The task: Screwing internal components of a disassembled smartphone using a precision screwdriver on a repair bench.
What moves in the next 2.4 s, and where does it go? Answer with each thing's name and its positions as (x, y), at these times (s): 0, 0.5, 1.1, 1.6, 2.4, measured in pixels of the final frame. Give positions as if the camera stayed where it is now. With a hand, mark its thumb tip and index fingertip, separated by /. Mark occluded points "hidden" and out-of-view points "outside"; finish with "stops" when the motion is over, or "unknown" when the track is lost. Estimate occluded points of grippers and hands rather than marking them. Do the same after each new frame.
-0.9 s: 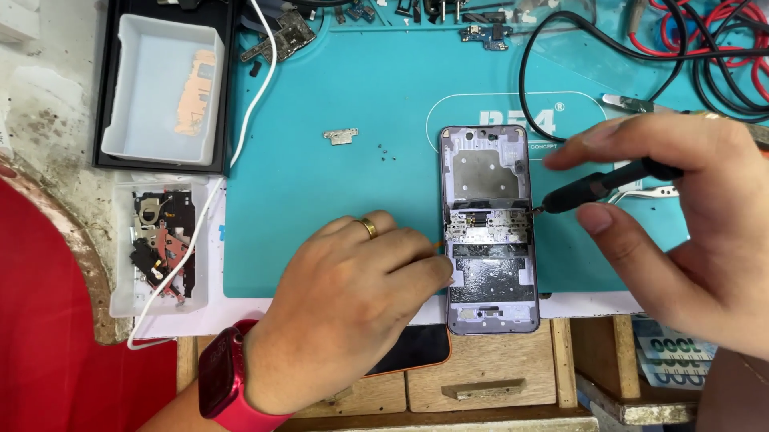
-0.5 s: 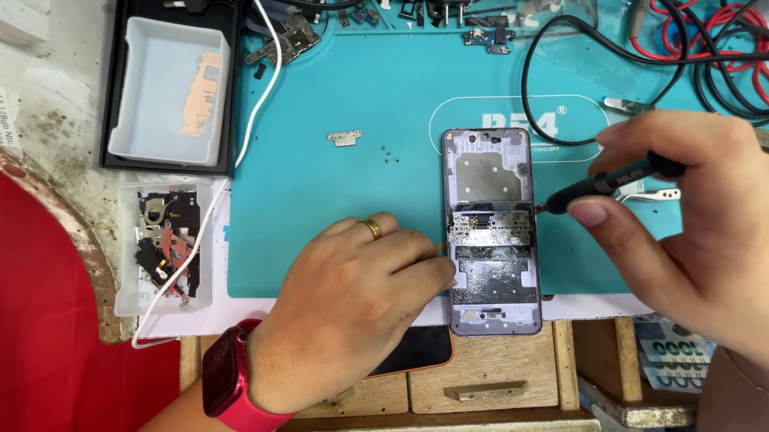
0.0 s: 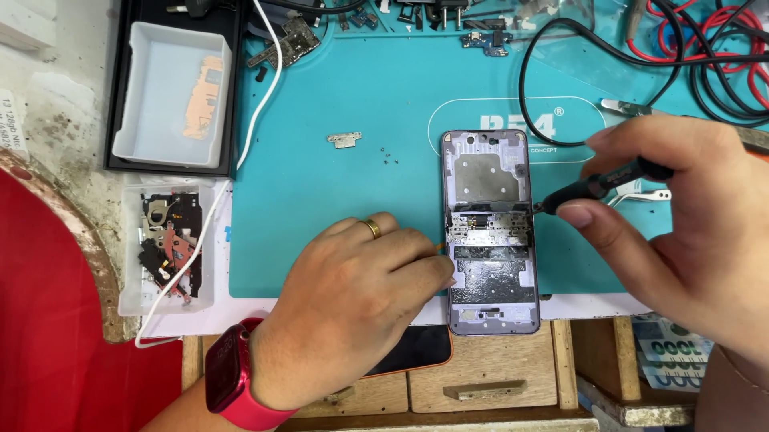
black precision screwdriver: (602, 184) (608, 186) (564, 257) (557, 259) (600, 187)
left hand: (436, 267)/(439, 278) (434, 262)/(440, 273) (458, 267)/(421, 267) (459, 265)/(419, 271) (433, 243)/(433, 227)
right hand: (575, 203)/(613, 131) (578, 203)/(602, 145) (576, 285)/(612, 247) (567, 283)/(593, 251) (585, 202)/(614, 130)

